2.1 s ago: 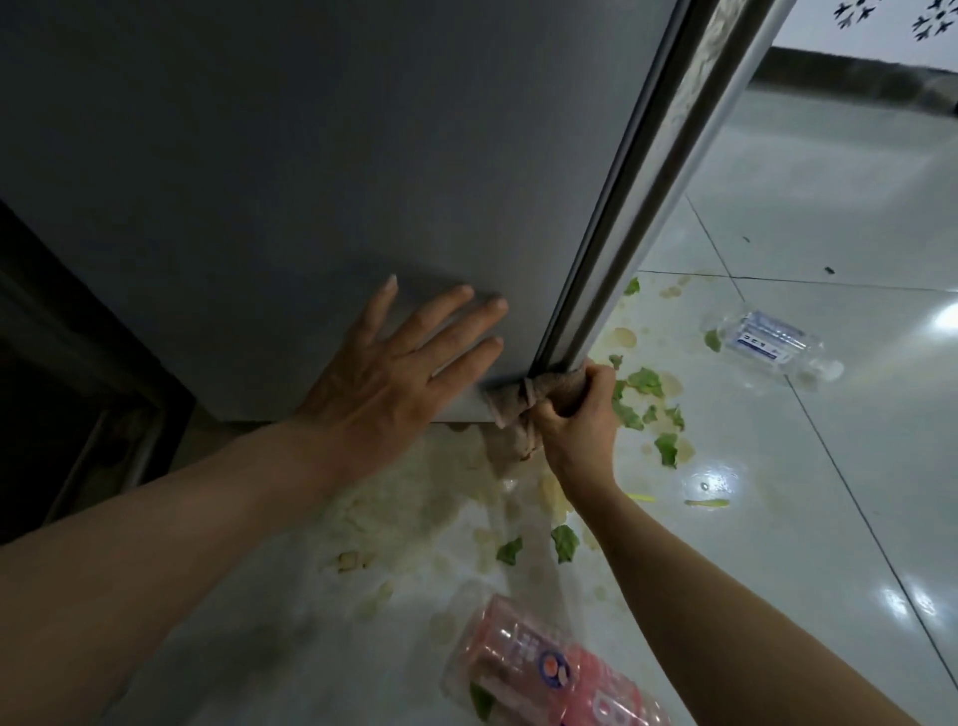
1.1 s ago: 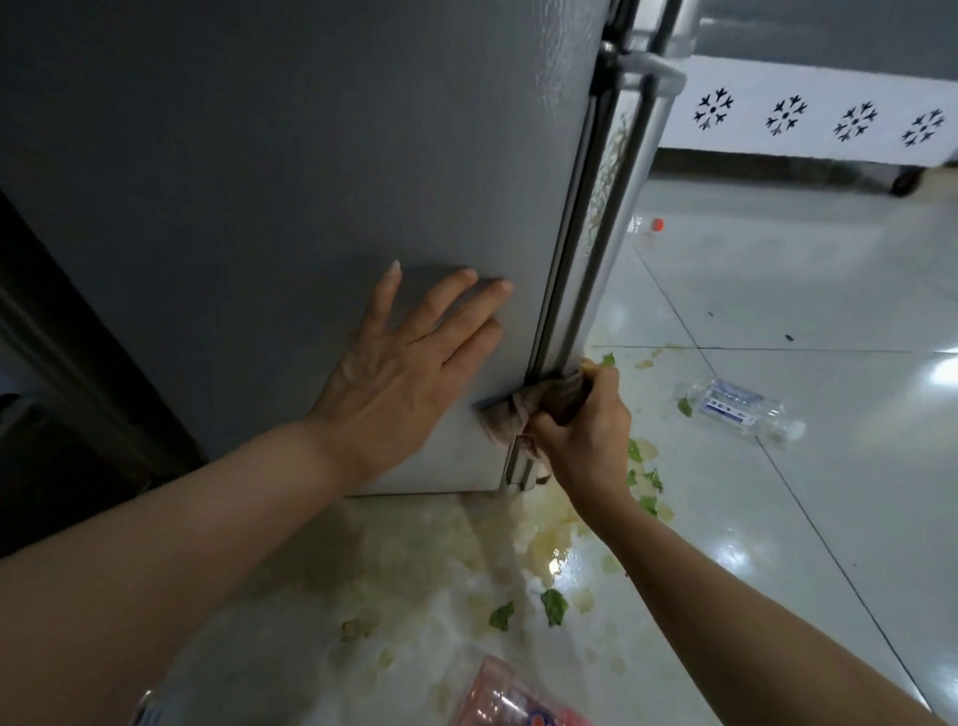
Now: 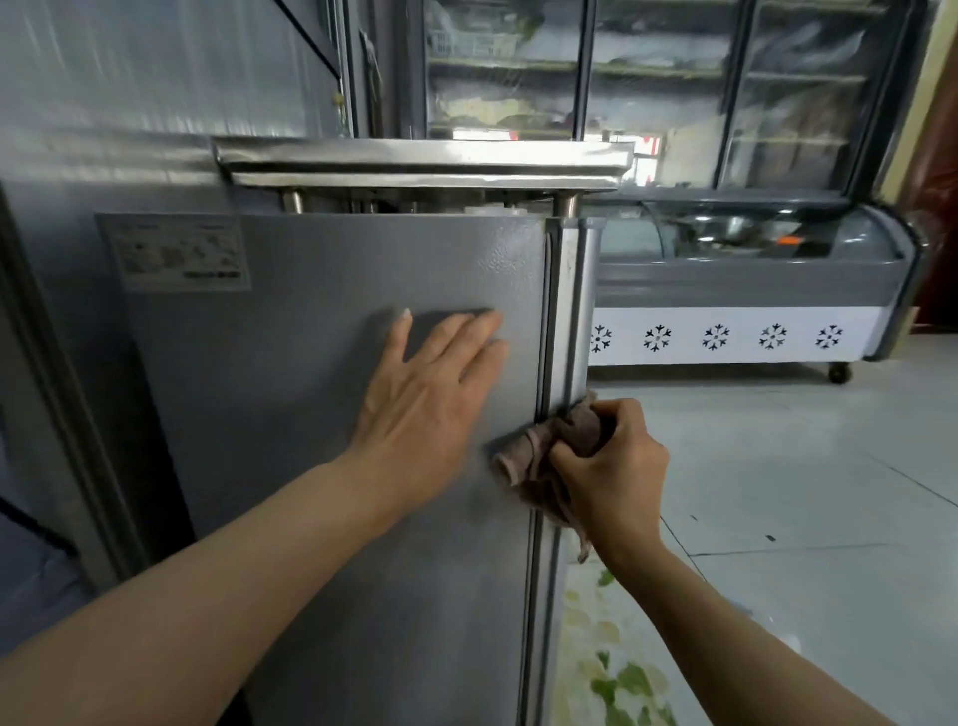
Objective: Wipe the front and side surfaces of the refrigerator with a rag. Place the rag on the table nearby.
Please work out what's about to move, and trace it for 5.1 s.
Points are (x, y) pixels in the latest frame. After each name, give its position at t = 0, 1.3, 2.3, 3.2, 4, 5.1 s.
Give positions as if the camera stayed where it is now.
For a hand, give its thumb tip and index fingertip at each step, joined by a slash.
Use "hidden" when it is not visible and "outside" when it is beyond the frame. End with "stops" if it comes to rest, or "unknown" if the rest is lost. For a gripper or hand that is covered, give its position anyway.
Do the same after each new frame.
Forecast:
brown rag: (551, 449) (565, 290) outside (561, 102) (540, 140) (540, 140)
left hand: (441, 416)/(487, 345) (458, 254)/(464, 233) outside (543, 34)/(531, 41) outside unknown
right hand: (558, 440)/(585, 410) (575, 223)/(575, 215) outside (577, 44)/(562, 41) (558, 18)/(532, 21) (813, 489)/(584, 392)

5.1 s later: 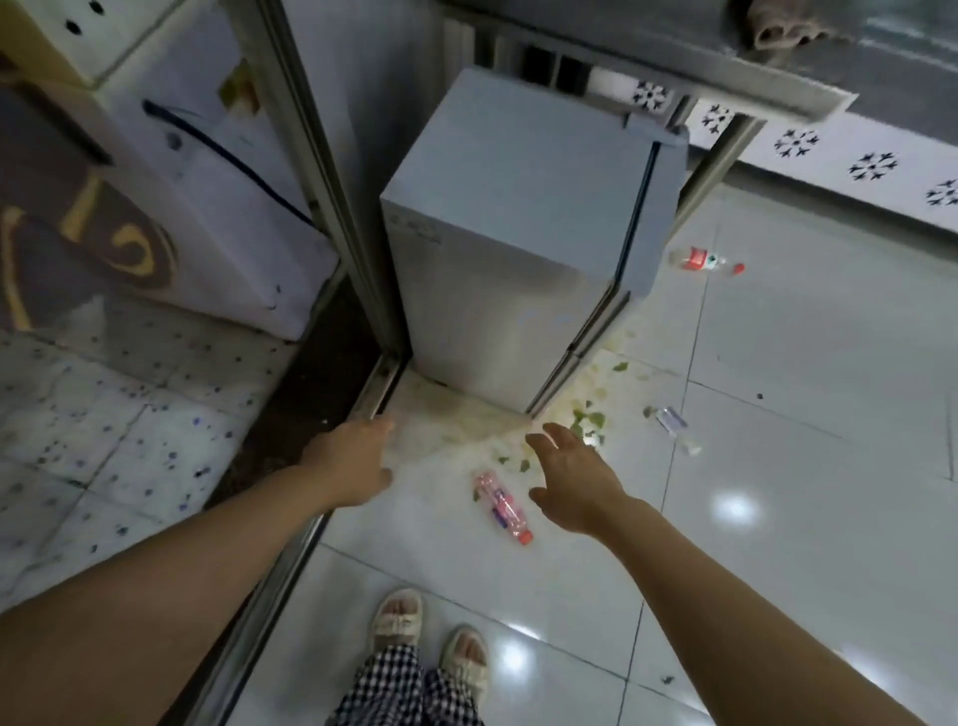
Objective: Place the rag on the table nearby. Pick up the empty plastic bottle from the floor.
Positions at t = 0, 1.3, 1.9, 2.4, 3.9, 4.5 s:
pink plastic bottle: (504, 507) (504, 507) (499, 504) (529, 527) outside outside
clear bottle with blue label: hidden (375, 442) (436, 479) (471, 497) outside (922, 294)
left hand: (392, 469)/(389, 433) (377, 463)/(361, 442) (435, 497)/(422, 479) (469, 514)/(460, 488) outside (951, 315)/(909, 294)
right hand: (530, 487)/(529, 429) (432, 502)/(438, 473) (493, 518)/(512, 494) (523, 543)/(548, 522) outside outside

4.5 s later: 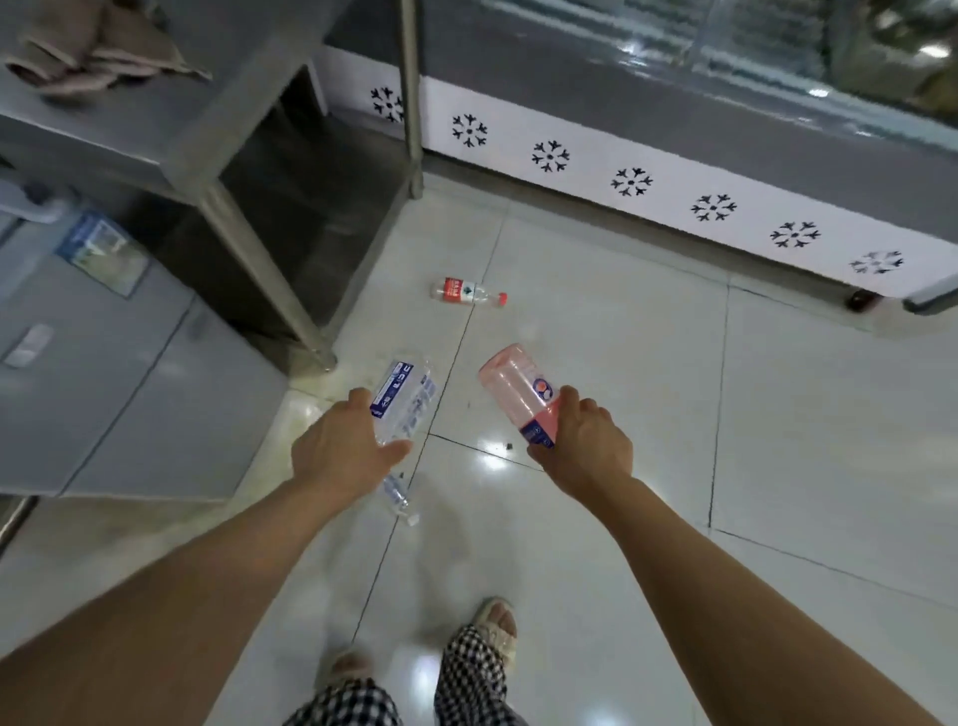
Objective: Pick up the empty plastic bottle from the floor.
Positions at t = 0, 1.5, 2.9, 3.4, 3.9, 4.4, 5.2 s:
pink plastic bottle: (534, 407) (413, 449) (412, 444) (412, 444) (412, 444) (417, 438) (416, 455)
clear bottle with blue label: (398, 404) (371, 513) stops
clear bottle with red label and red cap: (469, 292) (469, 292) (469, 292) (460, 290) (459, 308) (440, 360) (434, 381)
left hand: (410, 437)/(372, 407) (390, 515)/(367, 530) (460, 358)/(434, 356) (467, 349)/(444, 351) (458, 365)/(437, 366) (447, 405)/(427, 427) (445, 435)/(418, 456)
right hand: (531, 439)/(562, 399) (414, 462)/(411, 438) (492, 307)/(480, 283) (478, 304)/(467, 276) (473, 321)/(460, 295) (458, 371)/(437, 346) (454, 391)/(425, 362)

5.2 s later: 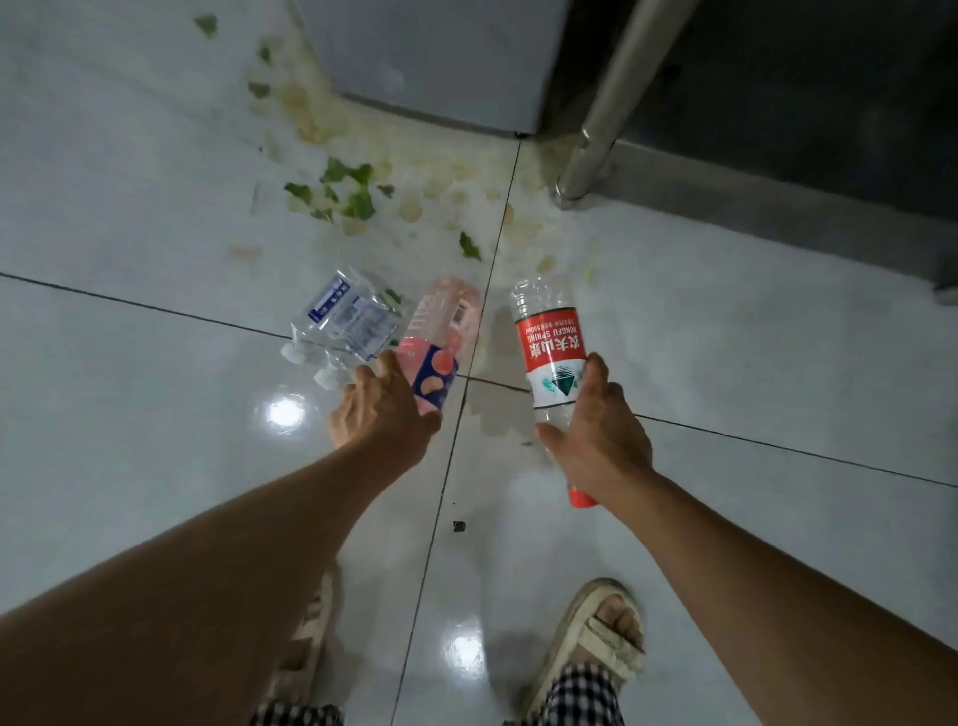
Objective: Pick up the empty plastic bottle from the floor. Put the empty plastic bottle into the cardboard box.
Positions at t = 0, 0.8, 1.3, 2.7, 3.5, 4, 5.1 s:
pink plastic bottle: (431, 359) (401, 62) hidden hidden hidden hidden hidden

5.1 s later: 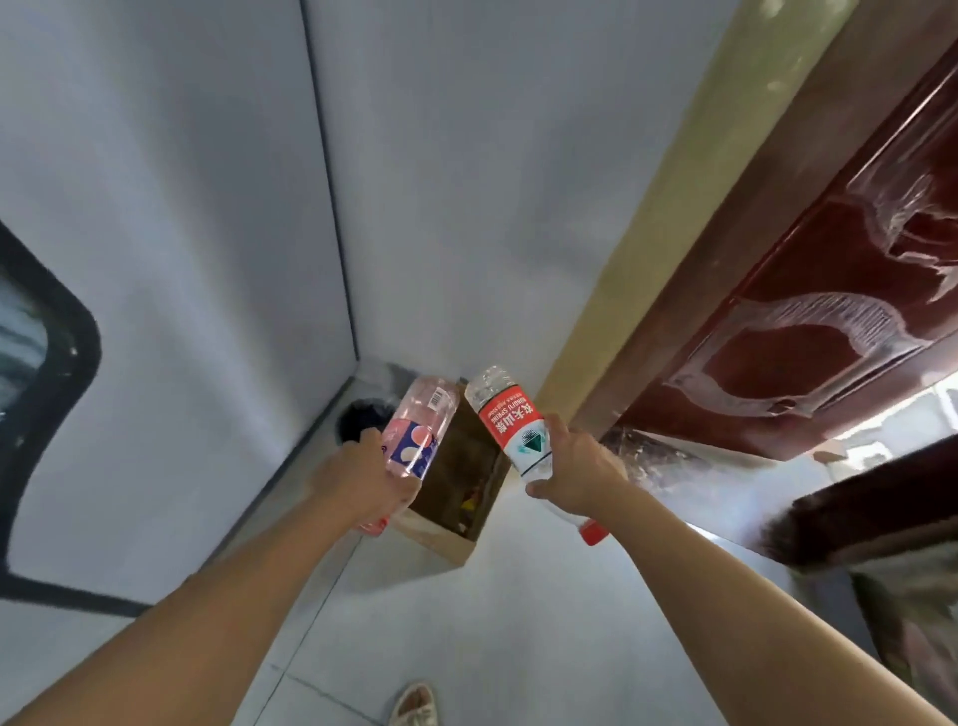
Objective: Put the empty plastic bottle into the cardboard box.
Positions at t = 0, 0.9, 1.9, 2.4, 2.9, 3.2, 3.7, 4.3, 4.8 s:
pink plastic bottle: (410, 445) (457, 425) (446, 490) (450, 494) (450, 494) (450, 494) (450, 494) hidden hidden
clear bottle with red label and red cap: (524, 437) (511, 334) (464, 444) (478, 449) (478, 449) (478, 449) (478, 449) hidden hidden
left hand: (420, 477)/(382, 447) (481, 430)/(442, 444) (461, 487)/(441, 507) (464, 483)/(444, 491) (438, 450)/(408, 448) (424, 450)/(385, 449) (340, 653)/(256, 686) unknown
right hand: (522, 479)/(542, 417) (507, 402)/(495, 371) (463, 471)/(465, 452) (475, 472)/(466, 449) (467, 424)/(447, 405) (460, 398)/(427, 383) (395, 503)/(325, 486) unknown

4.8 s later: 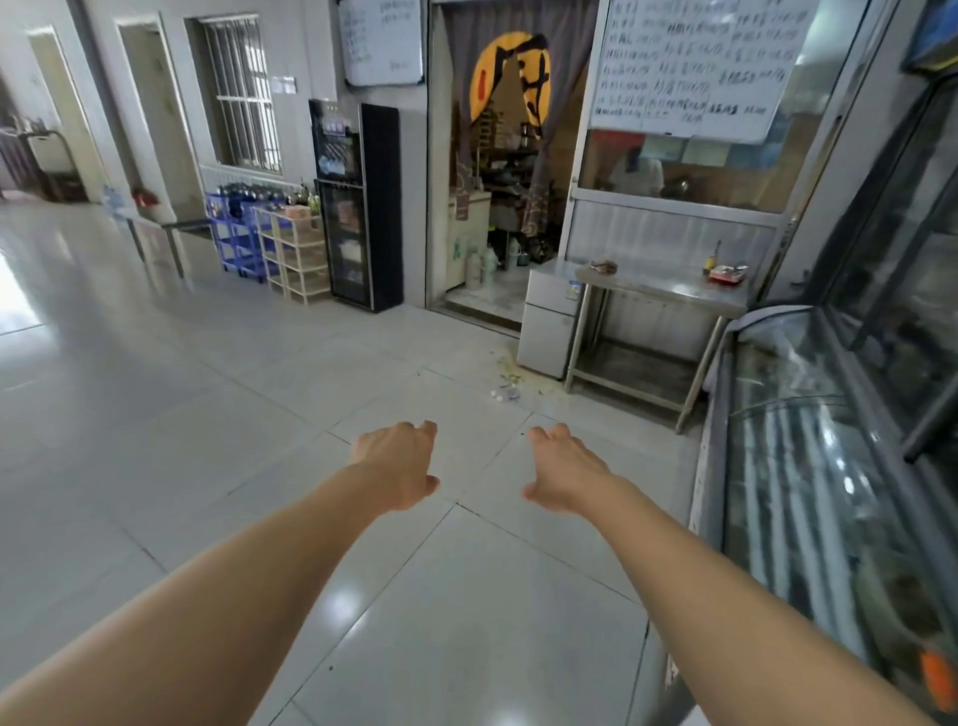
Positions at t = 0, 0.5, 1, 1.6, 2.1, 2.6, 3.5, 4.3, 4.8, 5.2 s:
left hand: (437, 466)/(427, 424) (406, 341)/(404, 320) (425, 297)/(426, 285) (445, 263)/(445, 255) (465, 253)/(468, 247) (488, 260)/(490, 257) (499, 316)/(502, 317) (504, 386)/(503, 384) (505, 391)/(505, 388) (504, 382)/(506, 379)
right hand: (526, 484)/(534, 438) (458, 356)/(470, 326) (462, 308)/(473, 291) (473, 270)/(483, 260) (484, 260)/(495, 254) (506, 265)/(515, 262) (508, 322)/(518, 325) (506, 389)/(518, 395) (507, 395)/(517, 400) (510, 387)/(521, 391)

